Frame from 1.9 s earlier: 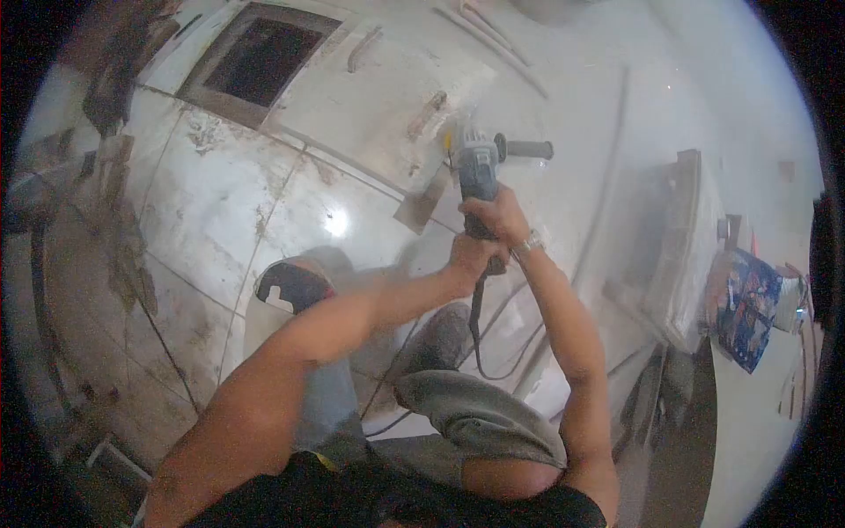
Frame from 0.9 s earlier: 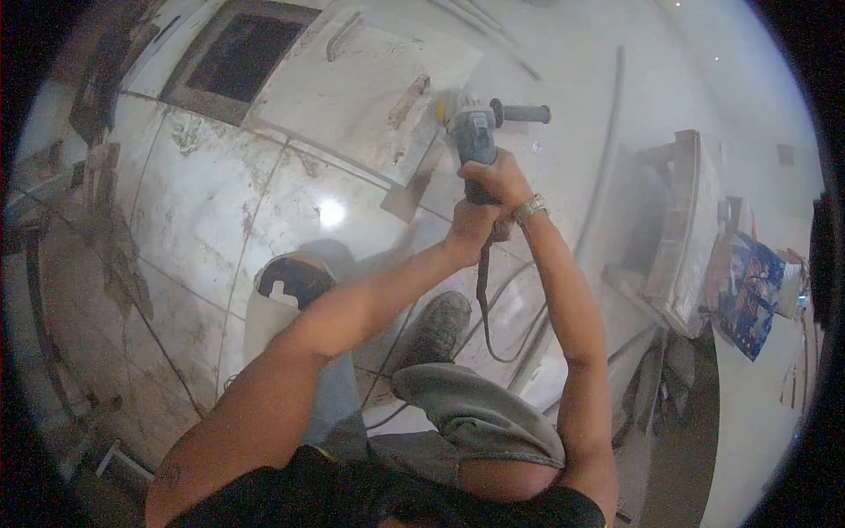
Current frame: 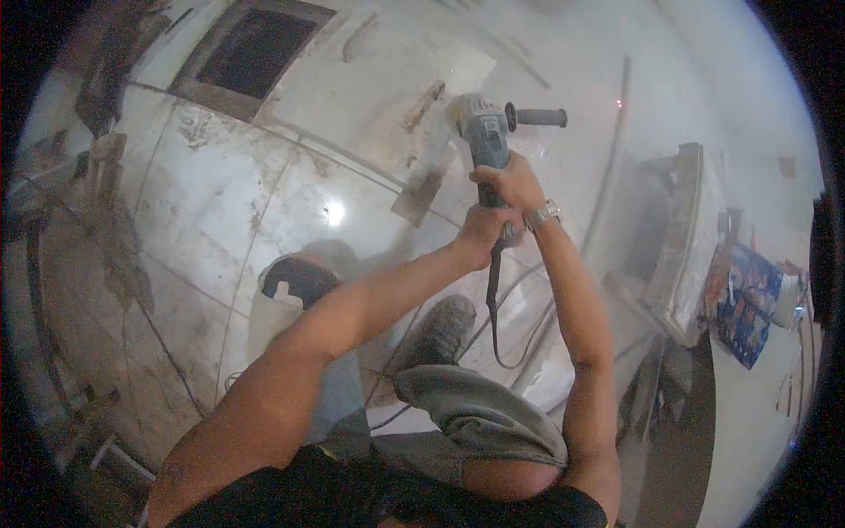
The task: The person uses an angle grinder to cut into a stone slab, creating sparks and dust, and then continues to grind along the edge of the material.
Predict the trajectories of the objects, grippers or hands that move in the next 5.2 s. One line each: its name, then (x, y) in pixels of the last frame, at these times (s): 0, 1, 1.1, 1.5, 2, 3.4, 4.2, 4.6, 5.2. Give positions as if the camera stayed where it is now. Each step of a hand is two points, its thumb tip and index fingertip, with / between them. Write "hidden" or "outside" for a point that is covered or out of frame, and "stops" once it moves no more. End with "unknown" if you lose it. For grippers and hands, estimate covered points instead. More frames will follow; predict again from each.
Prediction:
corded angle grinder: (488, 147) (483, 145) (488, 145) (481, 162) (492, 153) (475, 173) (484, 168) (490, 156) (496, 130)
left hand: (517, 215)/(518, 213) (516, 211)/(516, 206) (516, 213)/(515, 211) (514, 226)/(516, 226) (525, 216)/(528, 217) (515, 240)/(512, 234) (522, 244)/(520, 238) (524, 218)/(526, 220) (526, 192)/(527, 191)
right hand: (477, 175)/(489, 173) (473, 177)/(486, 171) (474, 174)/(486, 171) (472, 191)/(483, 185) (481, 183)/(493, 177) (469, 208)/(479, 189) (473, 204)/(486, 189) (480, 186)/(492, 181) (487, 158)/(496, 157)

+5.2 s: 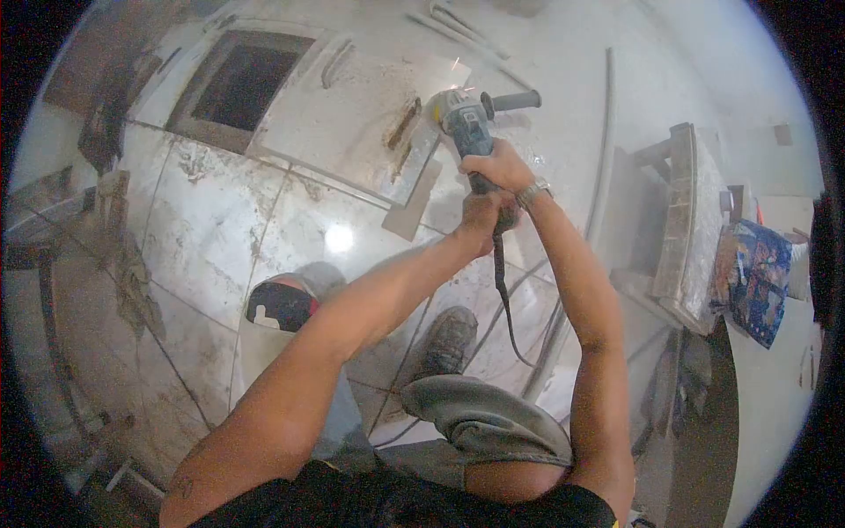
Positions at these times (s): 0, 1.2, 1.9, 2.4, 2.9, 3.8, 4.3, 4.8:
corded angle grinder: (470, 137) (477, 105) (474, 111) (471, 122) (465, 138) (478, 129) (487, 120) (483, 128)
left hand: (508, 196)/(509, 195) (513, 155)/(512, 156) (509, 163)/(511, 167) (510, 176)/(513, 178) (510, 199)/(511, 199) (516, 185)/(520, 178) (533, 194)/(532, 184) (529, 186)/(526, 184)
right hand: (464, 166)/(475, 165) (464, 123)/(479, 130) (463, 137)/(477, 143) (465, 148)/(478, 151) (460, 169)/(472, 168) (469, 153)/(482, 151) (479, 149)/(490, 146) (481, 153)/(490, 150)

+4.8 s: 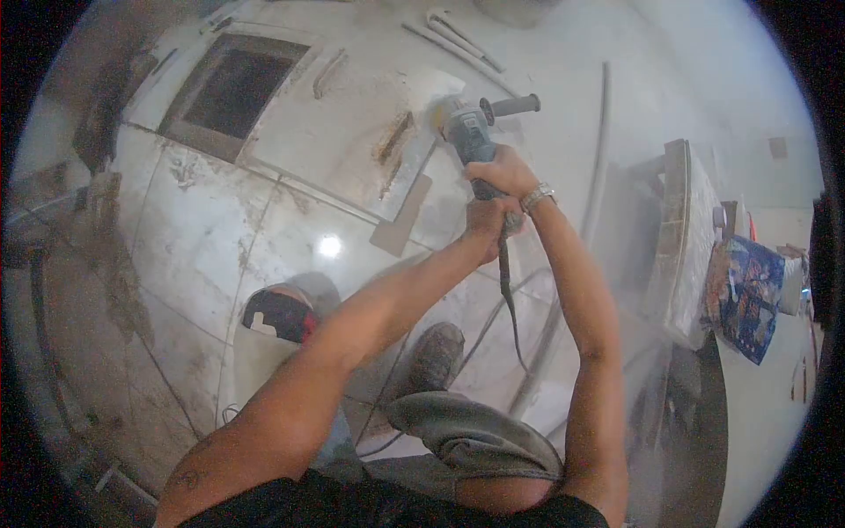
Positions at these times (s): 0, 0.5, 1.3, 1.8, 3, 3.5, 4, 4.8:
corded angle grinder: (473, 144) (476, 116) (475, 130) (471, 131) (466, 134) (461, 151) (471, 148) (474, 120)
left hand: (516, 205)/(514, 203) (510, 172)/(511, 169) (507, 184)/(509, 183) (509, 194)/(507, 190) (504, 187)/(505, 190) (501, 204)/(502, 203) (512, 207)/(512, 203) (518, 173)/(519, 169)
right hand: (469, 170)/(479, 166) (464, 141)/(480, 140) (464, 153)/(480, 154) (462, 157)/(472, 155) (459, 161)/(472, 158) (456, 177)/(469, 174) (464, 176)/(476, 168) (469, 145)/(483, 142)

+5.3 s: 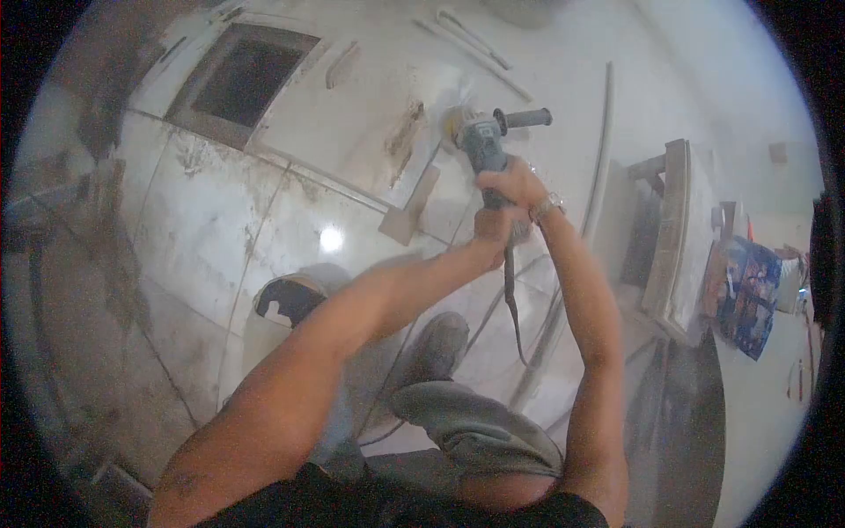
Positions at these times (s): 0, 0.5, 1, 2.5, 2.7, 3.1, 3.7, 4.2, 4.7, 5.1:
corded angle grinder: (486, 154) (481, 167) (487, 201) (444, 203) (437, 219) (451, 176) (449, 230) (436, 252) (446, 237) (461, 181)
left hand: (526, 213)/(523, 213) (515, 232)/(513, 227) (519, 273)/(514, 269) (489, 267)/(489, 264) (486, 285)/(483, 280) (486, 237)/(490, 236) (492, 292)/(489, 290) (486, 316)/(483, 319) (482, 294)/(484, 300) (488, 241)/(490, 245)
right hand: (479, 179)/(489, 176) (471, 196)/(481, 192) (479, 232)/(483, 222) (436, 232)/(452, 222) (433, 251)/(446, 236) (442, 201)/(457, 201) (445, 265)/(456, 247) (431, 287)/(440, 264) (437, 272)/(452, 251) (448, 207)/(460, 205)

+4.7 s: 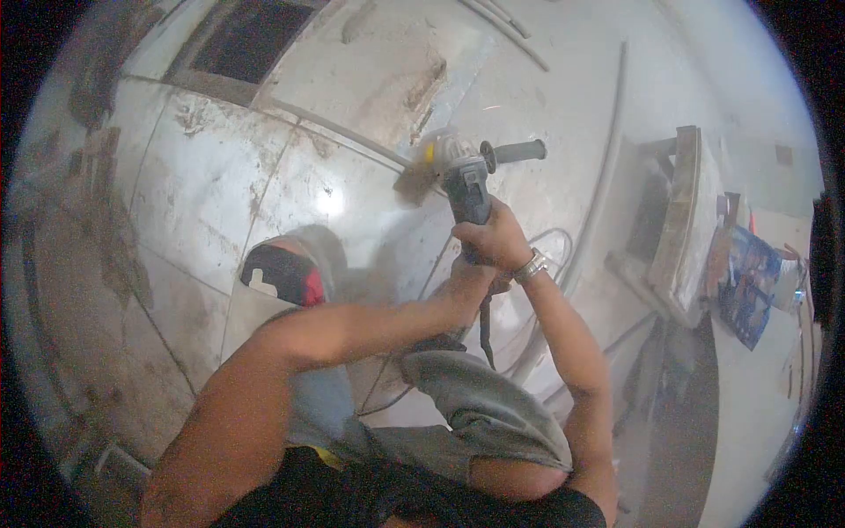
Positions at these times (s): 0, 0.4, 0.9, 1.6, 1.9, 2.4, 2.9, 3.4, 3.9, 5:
corded angle grinder: (467, 197) (484, 141) (495, 144) (523, 107) (539, 80) (496, 121) (540, 90) (528, 122) (512, 103) (520, 67)
left hand: (503, 256)/(503, 262) (509, 204)/(510, 207) (528, 212)/(526, 212) (551, 158)/(551, 162) (561, 134)/(559, 136) (534, 172)/(538, 177) (562, 151)/(561, 150) (551, 181)/(548, 179) (540, 161)/(540, 162) (555, 121)/(554, 116)
right hand: (458, 231)/(471, 212) (471, 166)/(481, 165) (484, 173)/(491, 165) (512, 131)/(517, 131) (525, 104)/(532, 102) (493, 152)/(498, 145) (540, 88)/(529, 105) (535, 116)/(521, 125) (502, 121)/(509, 126) (511, 79)/(520, 87)

